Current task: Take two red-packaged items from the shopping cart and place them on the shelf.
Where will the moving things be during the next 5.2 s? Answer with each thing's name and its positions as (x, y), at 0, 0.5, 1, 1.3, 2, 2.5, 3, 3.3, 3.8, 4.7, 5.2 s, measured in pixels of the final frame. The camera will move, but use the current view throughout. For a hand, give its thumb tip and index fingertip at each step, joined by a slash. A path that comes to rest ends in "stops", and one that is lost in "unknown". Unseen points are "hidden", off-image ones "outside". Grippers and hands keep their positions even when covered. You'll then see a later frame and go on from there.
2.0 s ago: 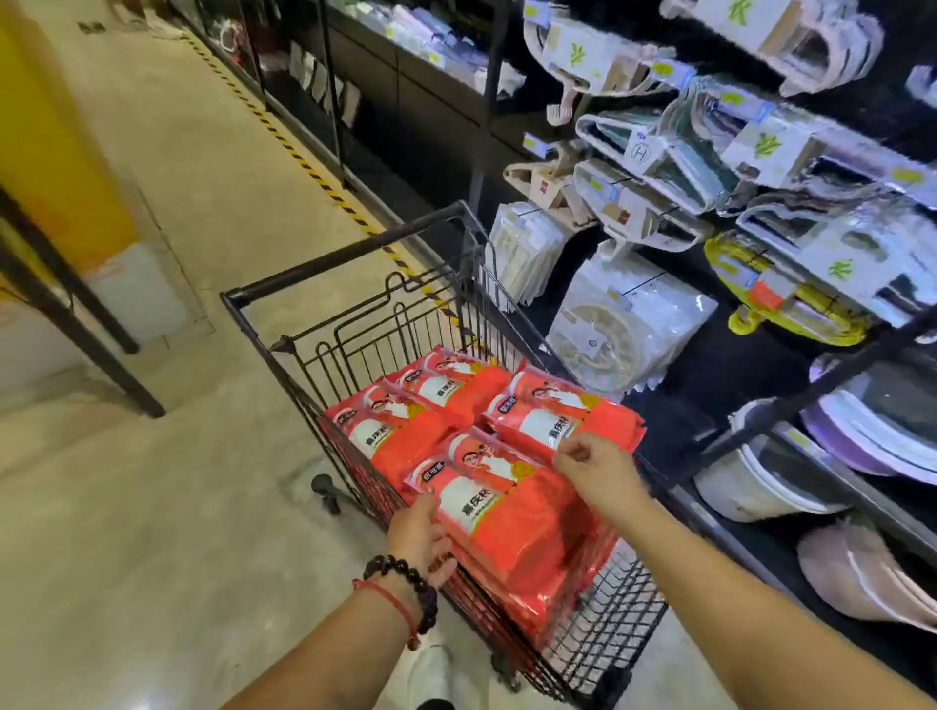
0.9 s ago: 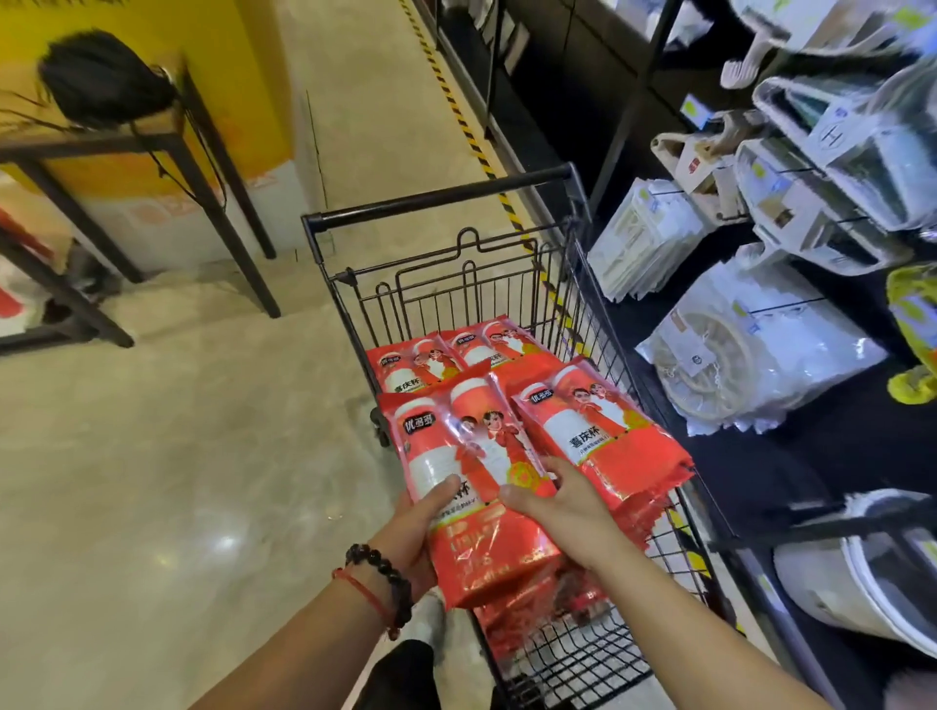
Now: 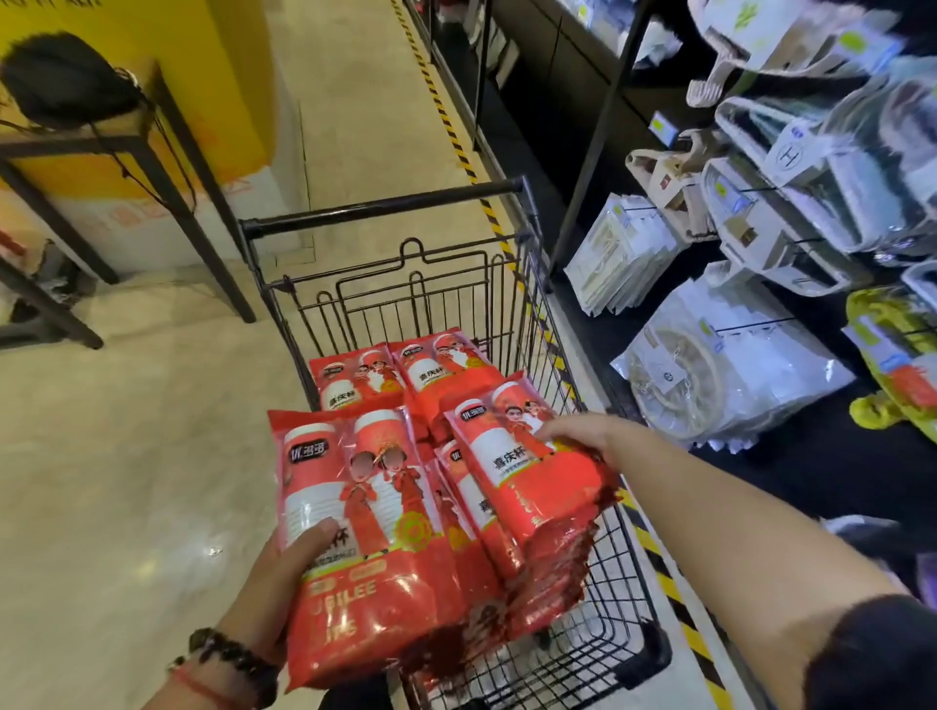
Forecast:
red pack of paper cups: (363, 539) (385, 546) (466, 553) (581, 601) outside hidden hidden outside outside outside outside
red pack of paper cups: (524, 457) (551, 467) (673, 521) outside hidden hidden hidden hidden outside outside outside
left hand: (347, 530)/(354, 509) (381, 544)/(367, 509) (457, 562)/(429, 490) (558, 633)/(523, 483) outside outside outside outside outside outside outside
right hand: (531, 448)/(543, 453) (544, 469)/(555, 470) (664, 547)/(687, 513) outside/(930, 681) unknown

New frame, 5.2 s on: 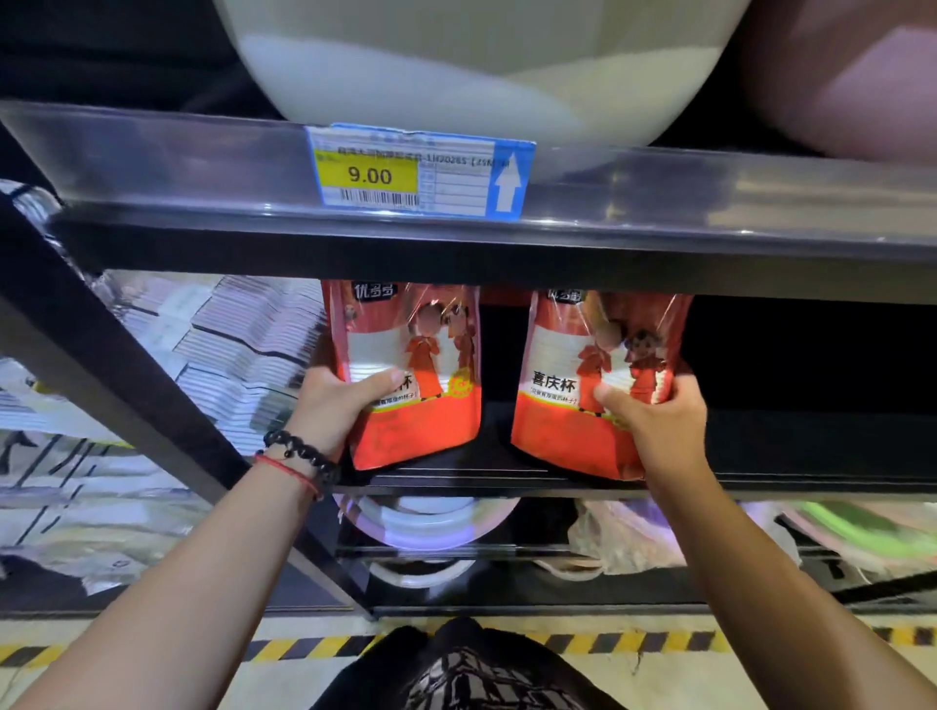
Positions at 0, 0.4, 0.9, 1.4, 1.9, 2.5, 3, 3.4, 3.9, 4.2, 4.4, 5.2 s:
red pack of paper cups: (408, 369) (419, 327) (422, 290) (413, 282) (414, 283) (413, 294) (425, 312) stops
red pack of paper cups: (594, 378) (591, 346) (585, 326) (552, 307) (528, 287) (523, 300) (542, 309) stops
left hand: (405, 383)/(395, 373) (418, 354)/(387, 320) (417, 316)/(386, 272) (396, 289)/(372, 259) (408, 288)/(367, 253) (415, 294)/(389, 300) (439, 407)/(448, 408) (431, 598)/(438, 585) unknown
right hand: (596, 388)/(633, 378) (586, 376)/(601, 378) (580, 356)/(614, 321) (557, 326)/(587, 287) (538, 301)/(563, 261) (535, 315)/(561, 292) (558, 404)/(550, 399) (514, 536)/(515, 550) outside unknown

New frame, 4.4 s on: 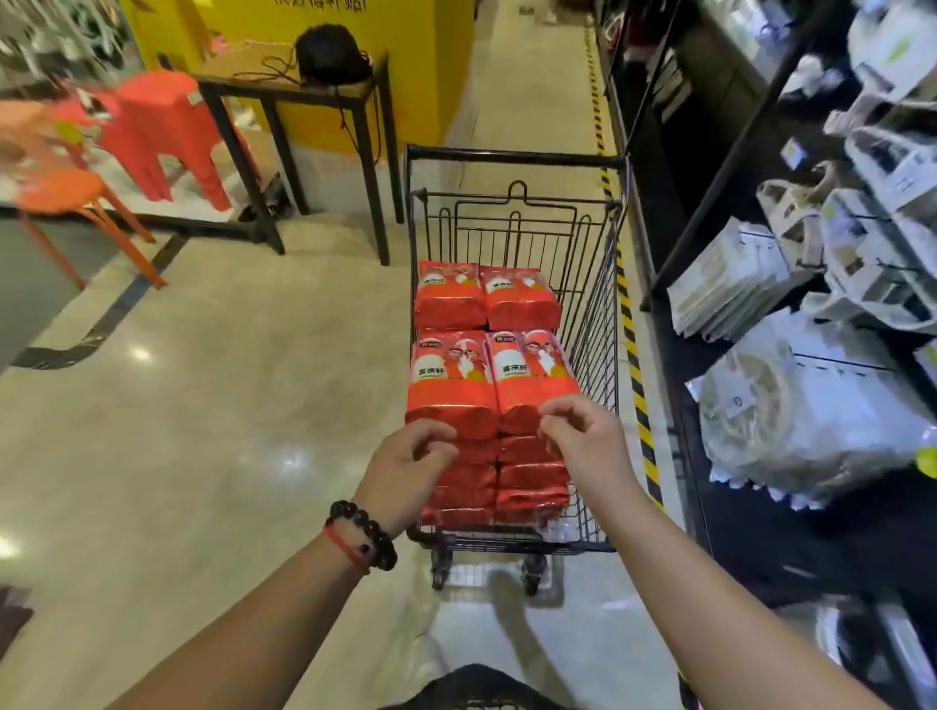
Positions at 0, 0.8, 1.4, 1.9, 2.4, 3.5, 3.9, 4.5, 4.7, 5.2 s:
red pack of paper cups: (531, 379) (531, 379) (539, 375) (437, 344) (331, 369) (398, 371) (471, 419) outside outside outside
red pack of paper cups: (451, 384) (451, 384) (451, 384) (451, 384) (451, 385) (516, 389) (603, 514) outside outside outside
left hand: (452, 447)/(462, 442) (464, 353)/(470, 344) (454, 347)/(459, 343) (430, 330)/(418, 328) (318, 350)/(329, 361) (379, 360)/(385, 349) (452, 417)/(468, 386) outside outside outside
right hand: (546, 422)/(537, 417) (551, 356)/(567, 361) (544, 369)/(556, 381) (458, 331)/(463, 335) (448, 365)/(472, 385) (519, 400)/(543, 388) (591, 524)/(648, 519) outside unknown

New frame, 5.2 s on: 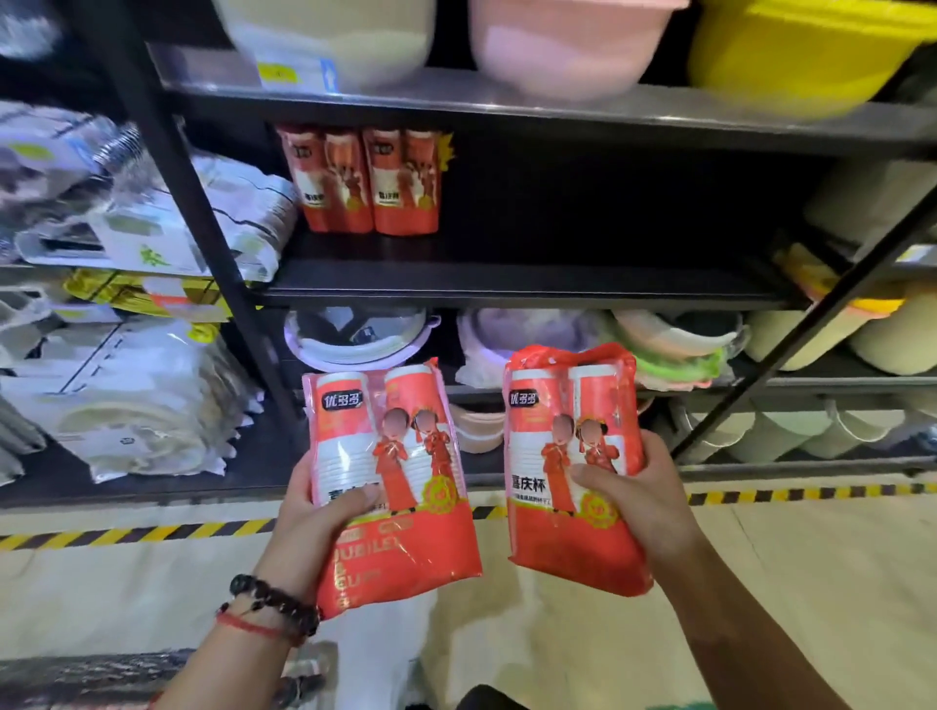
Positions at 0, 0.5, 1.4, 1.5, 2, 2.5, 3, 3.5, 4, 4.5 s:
red pack of paper cups: (391, 483) (363, 355) (317, 208) (310, 207) (329, 210) (327, 197) (331, 211) (330, 210) (326, 208) (324, 197)
red pack of paper cups: (575, 466) (515, 352) (433, 214) (423, 213) (420, 214) (423, 214) (405, 211) (396, 205) (401, 211) (404, 210)
left hand: (387, 503)/(355, 448) (355, 370)/(341, 334) (316, 224)/(288, 210) (313, 226)/(282, 204) (333, 231)/(323, 222) (337, 201)/(328, 184) (319, 221)/(305, 198) (318, 217)/(300, 202) (320, 216)/(300, 205) (339, 245)/(342, 247)
right hand: (567, 477)/(603, 433) (510, 360)/(543, 332) (438, 217)/(457, 203) (430, 212)/(443, 206) (429, 231)/(433, 228) (435, 233)/(440, 233) (421, 221)/(433, 205) (419, 213)/(424, 202) (411, 219)/(432, 214) (425, 257)/(422, 249)

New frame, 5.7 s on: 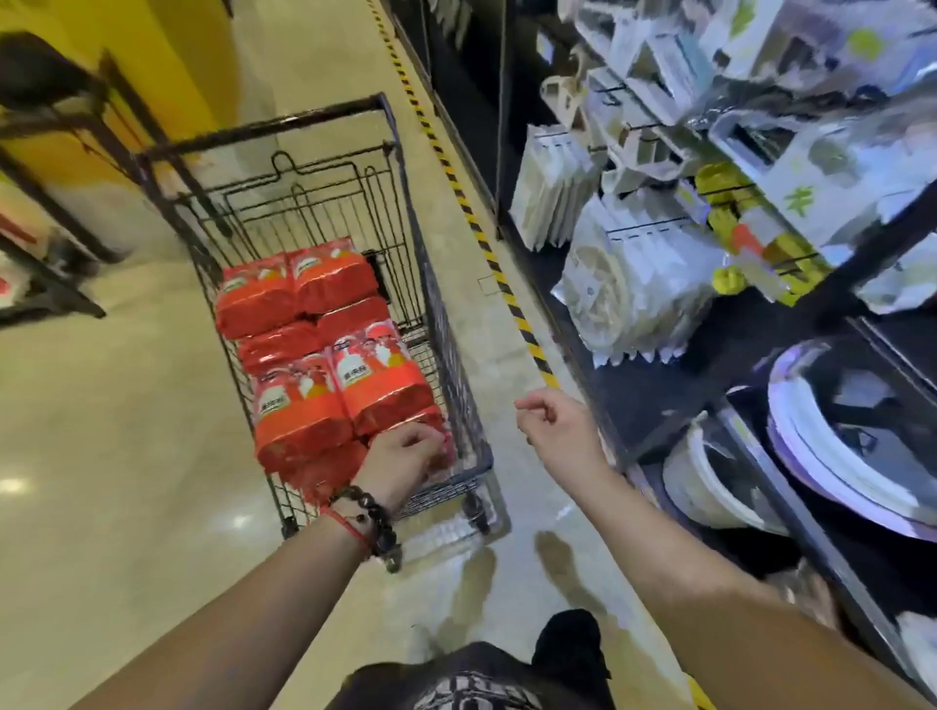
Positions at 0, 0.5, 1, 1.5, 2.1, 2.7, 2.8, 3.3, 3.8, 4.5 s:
red pack of paper cups: (378, 375) (378, 375) (378, 375) (376, 368) (342, 357) (89, 485) (62, 505) (98, 472) (233, 477) outside
red pack of paper cups: (299, 410) (299, 410) (299, 410) (299, 410) (299, 410) (307, 409) (322, 413) (299, 429) (407, 511) outside
left hand: (440, 441)/(449, 450) (236, 505)/(239, 501) (225, 433)/(230, 427) (233, 398)/(234, 394) (263, 359)/(276, 376) (60, 470)/(96, 467) (20, 490)/(76, 489) (56, 455)/(108, 454) (209, 461)/(246, 448) outside/(511, 669)
right hand: (524, 416)/(515, 409) (345, 427)/(328, 434) (358, 355)/(347, 359) (372, 371)/(408, 366) (337, 369)/(376, 370) (276, 389)/(315, 388) (288, 395)/(339, 398) (255, 432)/(309, 414) (361, 534)/(397, 500) outside

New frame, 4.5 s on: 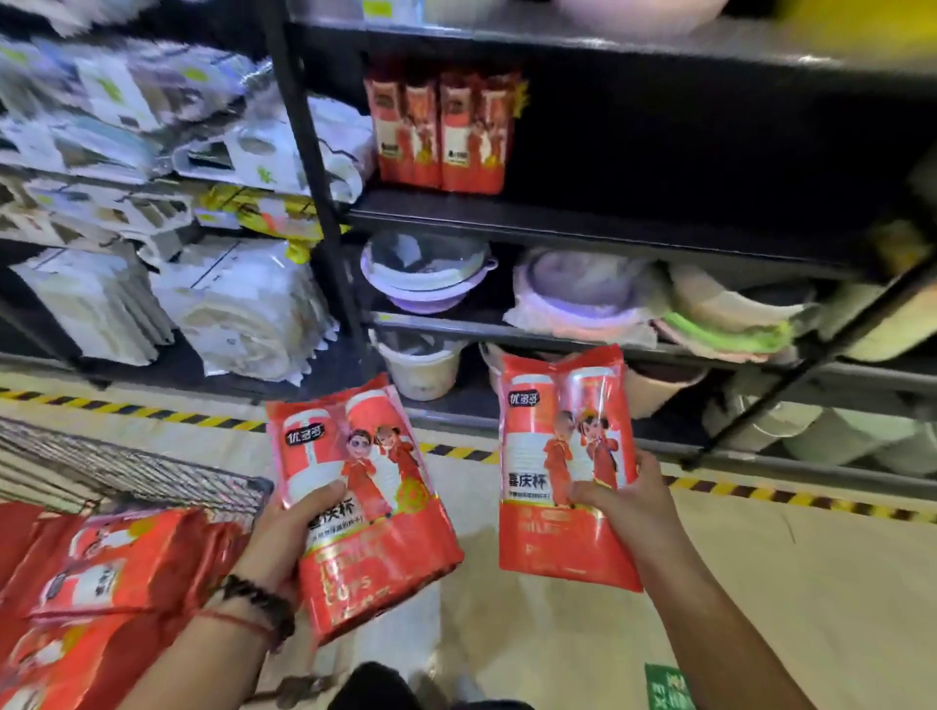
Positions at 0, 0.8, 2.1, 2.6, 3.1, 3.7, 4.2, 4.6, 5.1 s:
red pack of paper cups: (362, 502) (269, 266) (394, 139) (396, 142) (395, 147) (395, 146) (394, 135) stops
red pack of paper cups: (568, 467) (426, 261) (492, 144) (481, 155) (470, 150) stops
left hand: (347, 495)/(351, 477) (251, 251)/(271, 254) (391, 140)/(379, 136) (394, 158)/(388, 150) (384, 157)/(381, 155) (386, 155)/(373, 162) (370, 173)/(362, 162) (401, 240)/(403, 233) (349, 305)/(352, 300)
right hand: (565, 498)/(587, 457) (417, 281)/(455, 247) (495, 164)/(516, 133) (486, 183)/(502, 162) (465, 165)/(484, 173) (471, 179)/(478, 171) (482, 192)/(501, 175) (474, 219)/(472, 211) (389, 292)/(384, 283)

